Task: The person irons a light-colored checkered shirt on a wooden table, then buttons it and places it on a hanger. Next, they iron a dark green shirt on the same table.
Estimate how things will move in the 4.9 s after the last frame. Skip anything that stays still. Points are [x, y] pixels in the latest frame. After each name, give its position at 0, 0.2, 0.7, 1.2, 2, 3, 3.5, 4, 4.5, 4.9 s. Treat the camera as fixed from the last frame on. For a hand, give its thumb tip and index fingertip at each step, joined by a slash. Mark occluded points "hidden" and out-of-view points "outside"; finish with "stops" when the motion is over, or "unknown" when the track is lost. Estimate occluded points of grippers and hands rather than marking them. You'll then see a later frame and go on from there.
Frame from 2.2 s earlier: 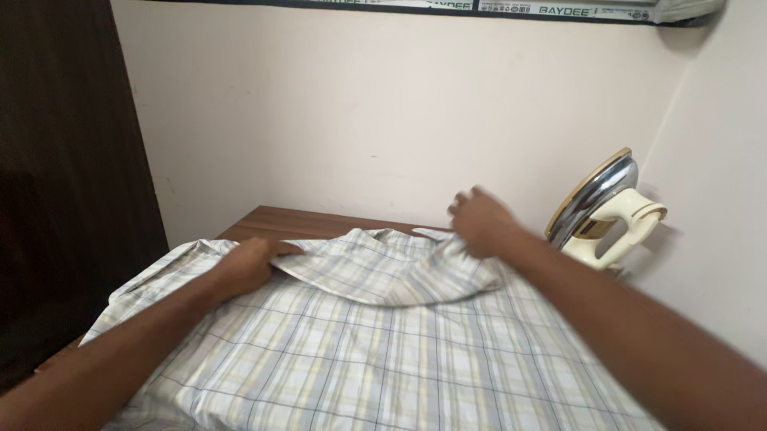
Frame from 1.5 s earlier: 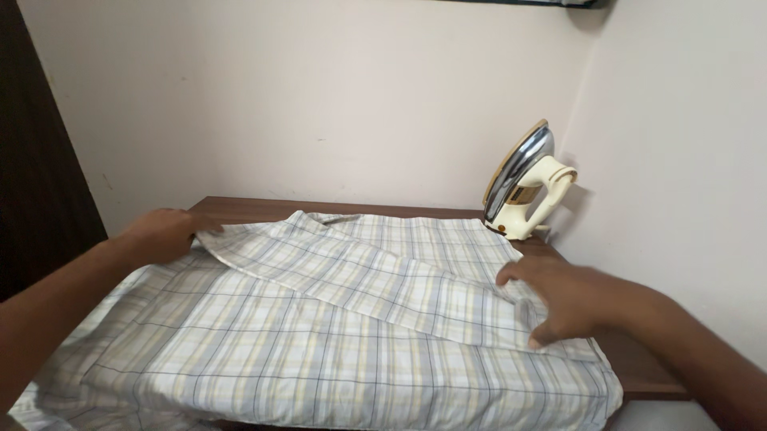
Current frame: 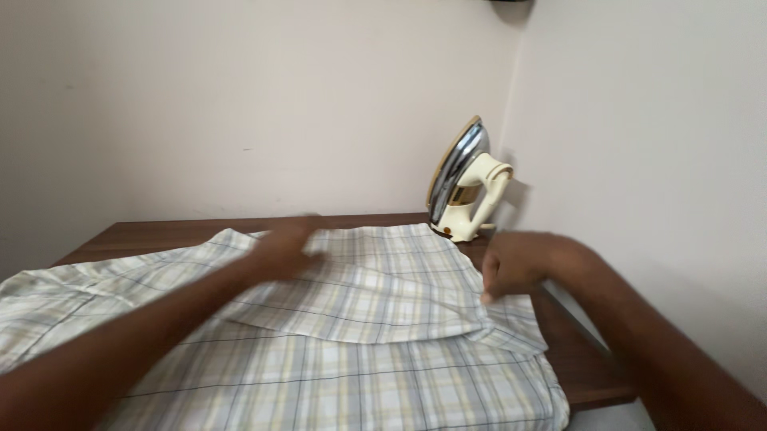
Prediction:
light checkered shirt: [288, 329] [273, 324] [257, 342] stops
cream and chrome iron: [467, 183] [467, 183] [467, 183] [467, 183] [428, 154] [143, 272] [145, 268] [161, 269] [181, 268] [167, 269]
left hand: [328, 259]/[331, 230] [432, 364]/[446, 318] [443, 366]/[461, 353] [484, 360]/[496, 316] [320, 286]/[333, 272] [53, 288]/[71, 267] [46, 288]/[68, 271] [43, 287]/[69, 277] [85, 292]/[88, 289] [78, 296]/[71, 295]
right hand: [490, 301]/[497, 294] [497, 338]/[481, 313] [506, 271]/[514, 283] [491, 187]/[492, 185] [430, 113]/[437, 137] [84, 238]/[129, 228] [97, 239]/[134, 231] [119, 243]/[147, 231] [132, 235]/[177, 232] [112, 231]/[158, 231]

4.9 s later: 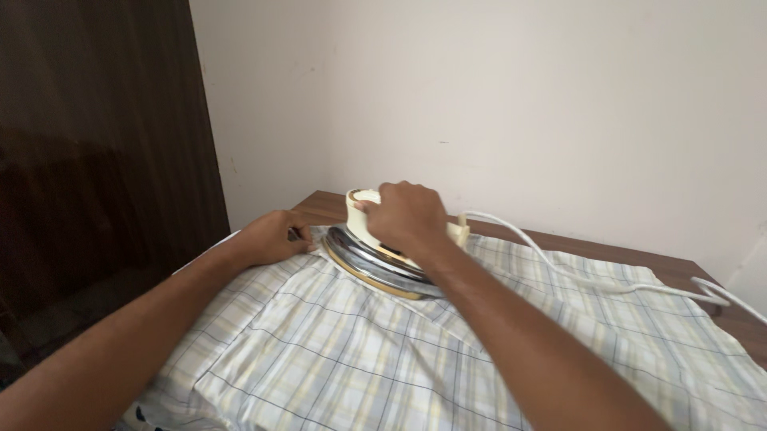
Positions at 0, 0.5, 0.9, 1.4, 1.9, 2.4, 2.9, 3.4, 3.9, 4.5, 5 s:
cream and chrome iron: [392, 249] [413, 254] [404, 240] [425, 246] [528, 288] [486, 243] [441, 252] [481, 280] [489, 282] [511, 290] [574, 347]
left hand: [311, 249]/[306, 246] [304, 251]/[299, 248] [312, 252]/[332, 244] [312, 249]/[326, 238] [312, 240]/[315, 234] [365, 264]/[368, 230] [370, 284]/[367, 234] [356, 251]/[368, 235] [362, 251]/[367, 233] [432, 243]/[441, 243] [446, 261]/[451, 244]
right hand: [356, 202]/[384, 211] [378, 202]/[405, 217] [378, 190]/[402, 204] [397, 196]/[422, 209] [489, 229]/[526, 239] [450, 192]/[484, 201] [407, 201]/[435, 212] [449, 218]/[461, 230] [456, 221]/[463, 237] [478, 220]/[484, 242] [543, 262]/[555, 286]

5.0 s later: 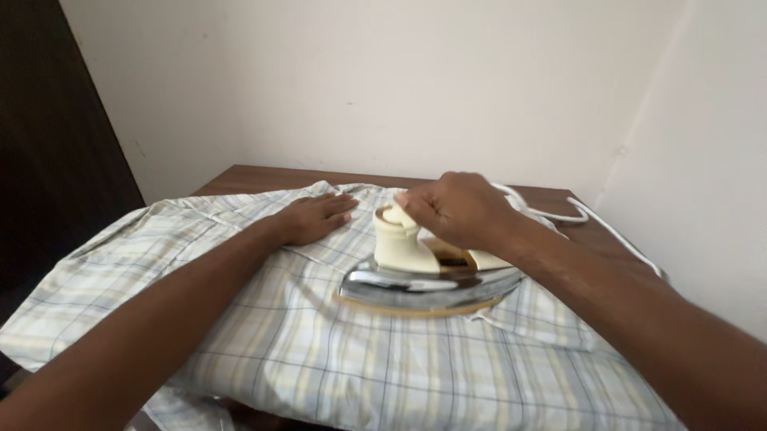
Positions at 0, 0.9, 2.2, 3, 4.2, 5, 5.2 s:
light checkered shirt: [330, 299] [330, 299] [330, 299] [358, 276] [318, 270] [322, 286] [307, 183]
cream and chrome iron: [431, 263] [501, 254] [605, 164] [605, 155] [575, 150] stops
left hand: [347, 216]/[354, 201] [433, 231]/[430, 223] [439, 284]/[431, 244] [365, 241]/[370, 235] [114, 149]/[149, 172] [157, 204]/[166, 183] [161, 95]/[144, 42]
right hand: [399, 198]/[420, 219] [470, 176]/[501, 215] [677, 131]/[643, 156] [610, 167]/[627, 149] [463, 211]/[443, 194] [473, 269]/[473, 264] [469, 163]/[484, 163]

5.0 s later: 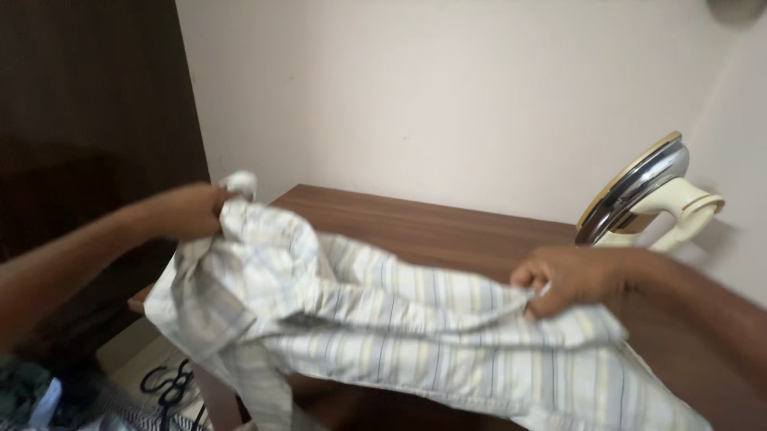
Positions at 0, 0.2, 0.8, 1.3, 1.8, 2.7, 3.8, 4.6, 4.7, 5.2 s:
light checkered shirt: [372, 317] [367, 217] [360, 201] [405, 313] [397, 324] [414, 292] [376, 328] [380, 319] [380, 318] [377, 309]
left hand: [238, 226]/[247, 208] [255, 135]/[248, 93] [265, 127]/[267, 124] [207, 175]/[222, 181] [219, 281]/[207, 282] [316, 116]/[325, 91] [289, 237]/[282, 230] [266, 229]/[263, 215] [260, 222]/[262, 207] [371, 239]/[378, 227]
right hand: [530, 317]/[529, 312] [528, 211]/[542, 212] [546, 192]/[542, 192] [544, 275]/[552, 283] [345, 268]/[348, 258] [331, 280]/[329, 258] [478, 265]/[478, 248] [503, 276]/[510, 267] [518, 277]/[524, 265] [572, 350]/[551, 331]

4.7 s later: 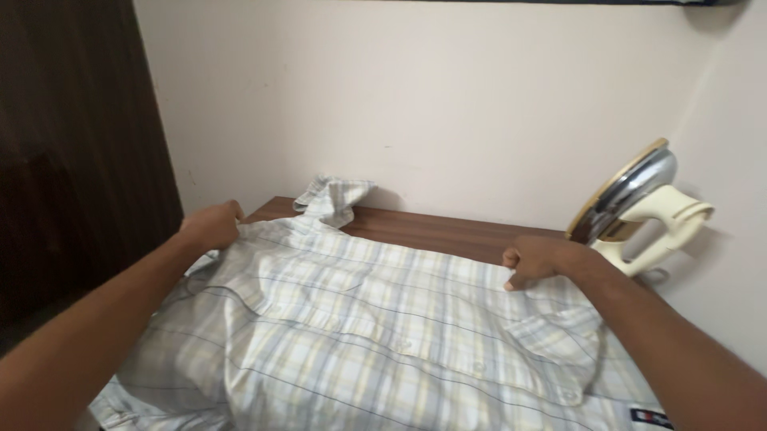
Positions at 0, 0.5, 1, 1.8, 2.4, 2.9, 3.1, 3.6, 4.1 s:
light checkered shirt: [366, 333] [362, 324] [359, 329] [368, 319] [384, 324] [374, 322] [360, 323] [360, 321] [357, 313]
left hand: [235, 233]/[238, 217] [354, 249]/[361, 236] [342, 245]/[339, 240] [333, 227]/[331, 223] [393, 251]/[400, 239] [179, 263]/[178, 271] [191, 278]/[196, 275] [194, 284]/[205, 276] [201, 281]/[198, 281]
right hand: [507, 285]/[513, 273] [566, 367]/[543, 346] [574, 303]/[564, 290] [448, 256]/[444, 242] [499, 329]/[518, 297] [375, 272]/[388, 277] [229, 272]/[240, 273] [207, 276]/[228, 274] [217, 272]/[223, 282]

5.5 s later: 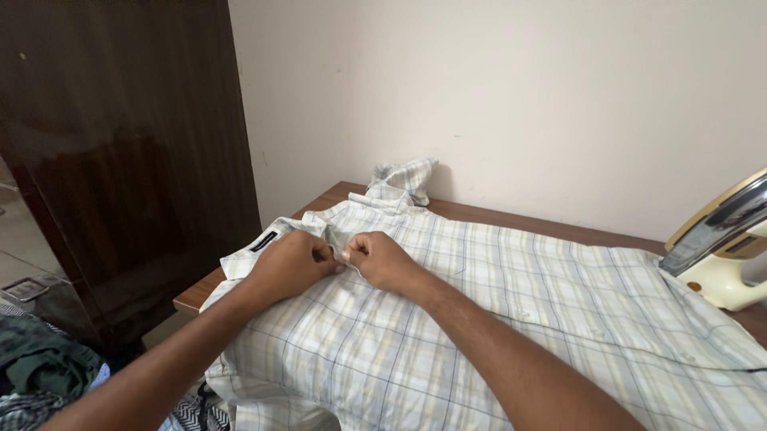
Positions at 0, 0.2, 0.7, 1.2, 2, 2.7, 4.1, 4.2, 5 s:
light checkered shirt: [461, 311] [459, 312] [459, 315] [460, 316] [482, 327] [472, 323] [444, 296] [441, 297] [402, 302]
black plastic hanger: [204, 401] [204, 401] [204, 401] [204, 401] [204, 401] [204, 401] [204, 401] [204, 401] [232, 340]
left hand: [339, 269]/[326, 268] [343, 268]/[332, 269] [338, 270]/[333, 271] [337, 276]/[332, 279] [399, 280]/[391, 274] [393, 282]/[390, 278] [274, 232]/[285, 227] [262, 229]/[271, 226] [183, 357]/[182, 334]
right hand: [342, 252]/[347, 264] [344, 251]/[350, 260] [342, 253]/[350, 256] [374, 225]/[376, 232] [409, 266]/[407, 271] [408, 272]/[412, 272] [377, 206]/[372, 196] [375, 208]/[370, 198] [90, 367]/[99, 334]

